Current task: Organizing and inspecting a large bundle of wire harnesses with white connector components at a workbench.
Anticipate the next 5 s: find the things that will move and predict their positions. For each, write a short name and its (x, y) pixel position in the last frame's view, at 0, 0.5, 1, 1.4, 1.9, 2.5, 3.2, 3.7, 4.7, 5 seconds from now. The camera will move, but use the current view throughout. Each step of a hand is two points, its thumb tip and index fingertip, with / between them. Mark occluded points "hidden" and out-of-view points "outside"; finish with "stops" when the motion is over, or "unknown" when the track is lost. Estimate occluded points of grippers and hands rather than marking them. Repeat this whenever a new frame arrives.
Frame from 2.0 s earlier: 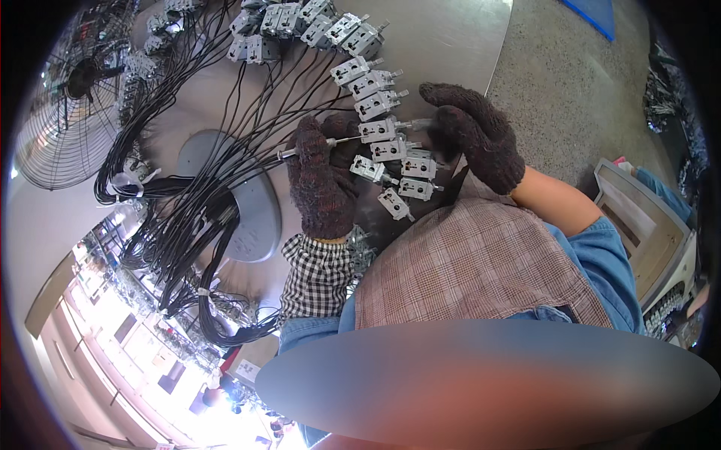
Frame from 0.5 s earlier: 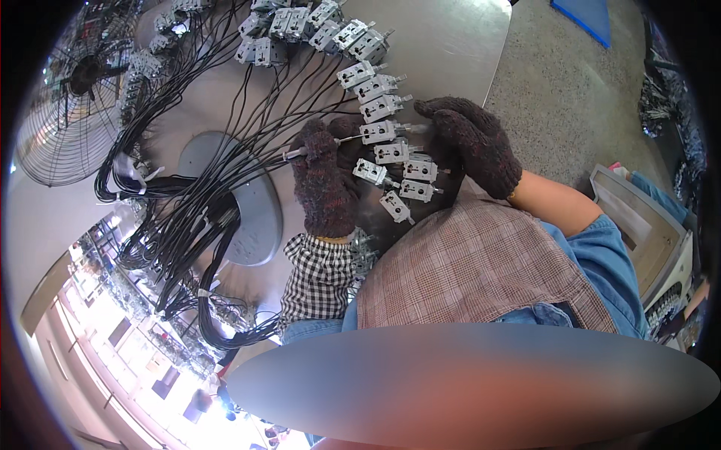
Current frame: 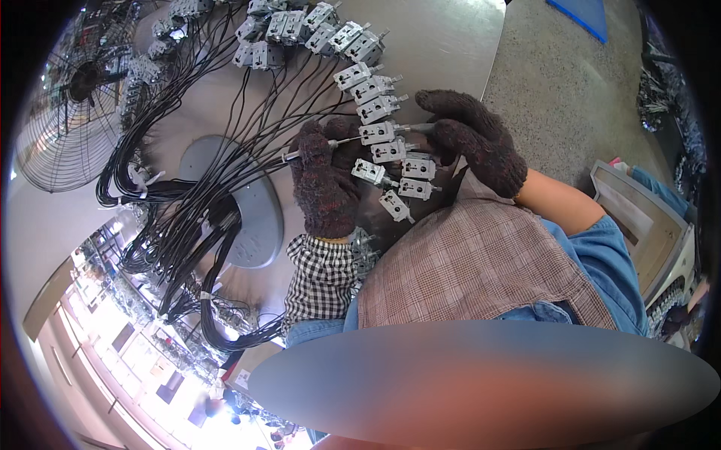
slim silver screwdriver: (319, 148) (320, 148) (321, 147) (320, 148) (321, 147) (320, 147) (320, 148) (321, 147) (330, 169) (326, 169)
gray-handled screwdriver: (425, 127) (425, 125) (423, 124) (424, 125) (423, 125) (423, 124) (423, 124) (436, 127) (429, 150) (428, 153)
left hand: (308, 138)/(332, 125) (310, 140)/(328, 125) (319, 144)/(329, 120) (315, 144)/(328, 121) (316, 143)/(331, 122) (316, 142)/(336, 122) (317, 138)/(338, 120) (315, 141)/(331, 121) (322, 158)/(342, 145) (323, 156)/(334, 136)
right hand: (444, 119)/(427, 99) (444, 117)/(427, 98) (436, 126)/(422, 102) (443, 104)/(423, 93) (443, 124)/(423, 101) (443, 109)/(424, 99) (441, 108)/(425, 92) (457, 120)/(441, 99) (450, 146)/(436, 121) (449, 153)/(433, 127)

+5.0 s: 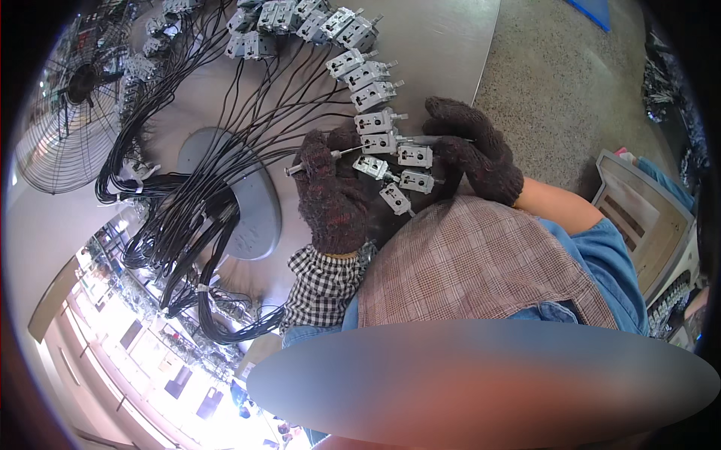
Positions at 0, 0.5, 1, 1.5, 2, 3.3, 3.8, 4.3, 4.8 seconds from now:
slim silver screwdriver: (322, 159) (321, 157) (321, 154) (323, 152) (323, 154) (321, 151) (320, 151) (319, 148) (319, 143)
gray-handled screwdriver: (427, 139) (427, 136) (428, 136) (428, 134) (428, 135) (428, 133) (427, 133) (436, 207) (372, 269)
left hand: (318, 145)/(330, 125) (314, 143)/(329, 125) (311, 142)/(335, 132) (321, 145)/(334, 130) (317, 151)/(330, 128) (315, 148)/(329, 124) (310, 145)/(327, 124) (310, 140)/(324, 115) (308, 134)/(320, 113)
right hand: (449, 139)/(432, 113) (450, 138)/(438, 111) (451, 131)/(437, 107) (450, 121)/(433, 103) (449, 127)/(434, 103) (447, 128)/(432, 99) (448, 122)/(431, 99) (457, 191)/(436, 172) (398, 268)/(372, 260)

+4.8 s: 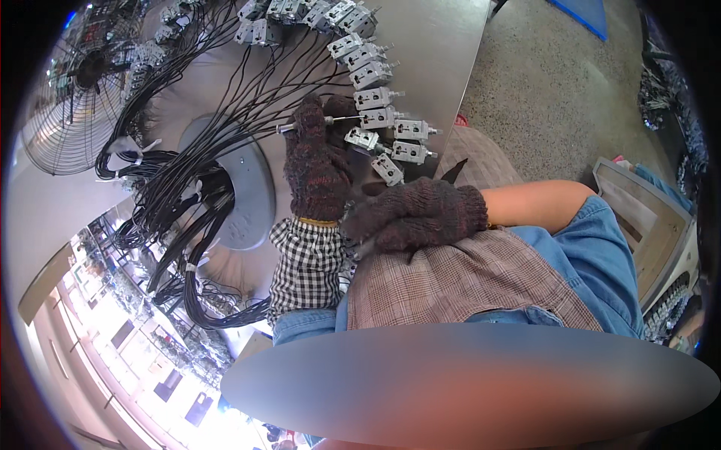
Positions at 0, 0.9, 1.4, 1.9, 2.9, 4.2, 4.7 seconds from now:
slim silver screwdriver: (318, 123) (314, 116) (329, 157) (335, 153) (354, 136) (361, 133) (361, 133)
gray-handled screwdriver: (365, 249) (368, 242) (382, 214) (454, 97) (466, 126) (457, 134) (459, 134)
left hand: (308, 112)/(320, 95) (335, 107)/(332, 98) (381, 153)/(355, 131) (329, 138)/(368, 131) (345, 129)/(361, 118) (355, 119)/(371, 121) (358, 118)/(371, 120)
right hand: (392, 248)/(365, 239) (392, 232)/(367, 222) (407, 208)/(384, 197) (478, 110)/(462, 87) (492, 125)/(476, 109) (478, 147)/(464, 122) (479, 141)/(465, 116)

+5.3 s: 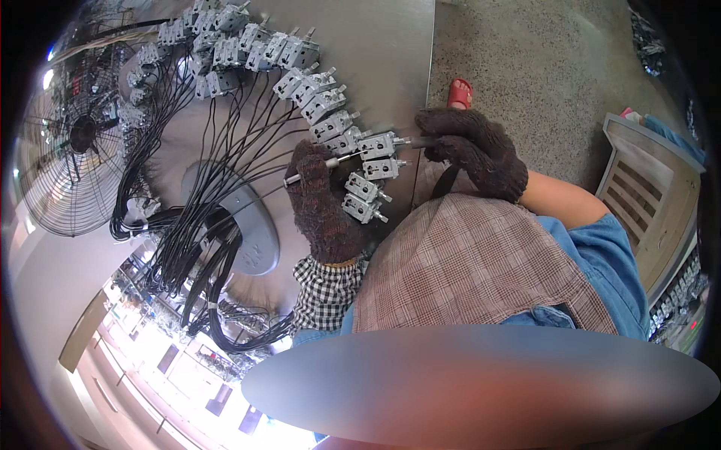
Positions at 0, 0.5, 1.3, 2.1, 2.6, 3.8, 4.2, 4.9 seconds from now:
left hand: (317, 159)/(330, 150) (308, 162)/(310, 140) (310, 154)/(330, 142) (309, 162)/(323, 146) stops
right hand: (448, 145)/(428, 121) (436, 139)/(424, 116) (437, 136)/(421, 108) (443, 133)/(422, 110) (440, 134)/(423, 108) (437, 121)/(416, 115) (437, 121)/(417, 115) (437, 136)/(422, 110)

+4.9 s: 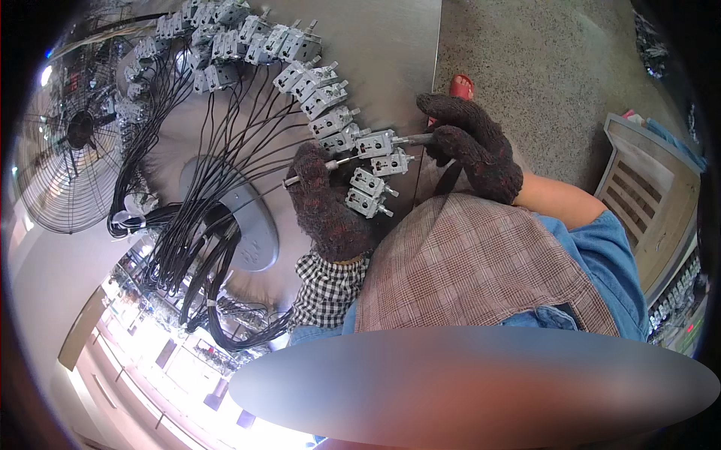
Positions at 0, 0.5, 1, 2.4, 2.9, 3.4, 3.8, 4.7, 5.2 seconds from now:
gray-handled screwdriver: (422, 138) (422, 138) (421, 136) (419, 136) (441, 151) (430, 153) stops
left hand: (313, 159)/(327, 141) (308, 165)/(325, 146) (313, 160)/(325, 143) (305, 167)/(321, 147) (313, 168)/(332, 162) (322, 168)/(343, 160) (319, 172)/(341, 160) (327, 169)/(332, 151) (318, 163)/(333, 159)
right hand: (442, 134)/(427, 107) (442, 133)/(423, 107) (442, 129)/(424, 110) (442, 131)/(424, 101) (464, 145)/(446, 120) (451, 145)/(434, 125) (450, 153)/(437, 121) (443, 158)/(427, 124) (452, 137)/(431, 123)

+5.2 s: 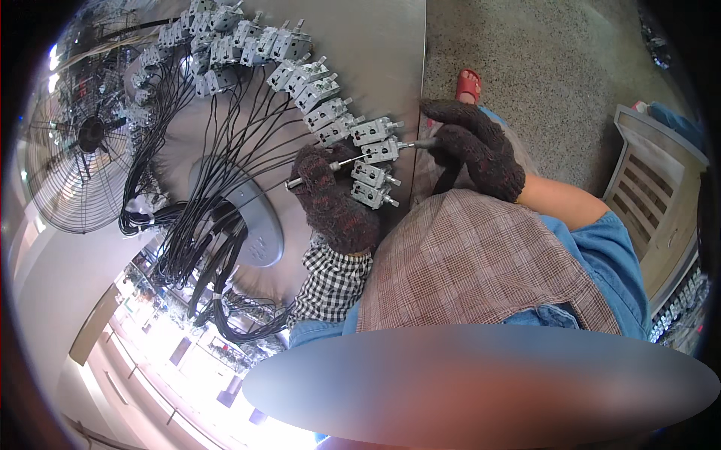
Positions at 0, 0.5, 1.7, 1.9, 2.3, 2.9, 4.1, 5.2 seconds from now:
slim silver screwdriver: (326, 170) (324, 172) (340, 164) (348, 157) (300, 189) (304, 238) (355, 158) (328, 155)
gray-handled screwdriver: (427, 144) (430, 144) (392, 239) (378, 276) (361, 235) (358, 224) (372, 177) hidden
black wire bundle with white connectors: (243, 135) (243, 135) (243, 135) (243, 135) (243, 135) (243, 135) (249, 126) (260, 120)
black wire bundle with white connectors: (252, 334) (252, 334) (252, 334) (252, 334) (252, 334) (274, 336) (252, 312) (250, 316)
left hand: (315, 159)/(330, 154) (306, 164)/(328, 157) (330, 154)/(338, 137) (338, 144)/(352, 131) (317, 188)/(308, 172) (313, 237)/(308, 229) (370, 178)/(354, 155) (348, 168)/(340, 144)
right hand: (447, 129)/(427, 116) (455, 132)/(435, 114) (422, 230)/(398, 209) (398, 265)/(374, 256) (378, 223)/(359, 213) (385, 229)/(363, 214) (380, 144)/(360, 152) (360, 111)/(346, 91)

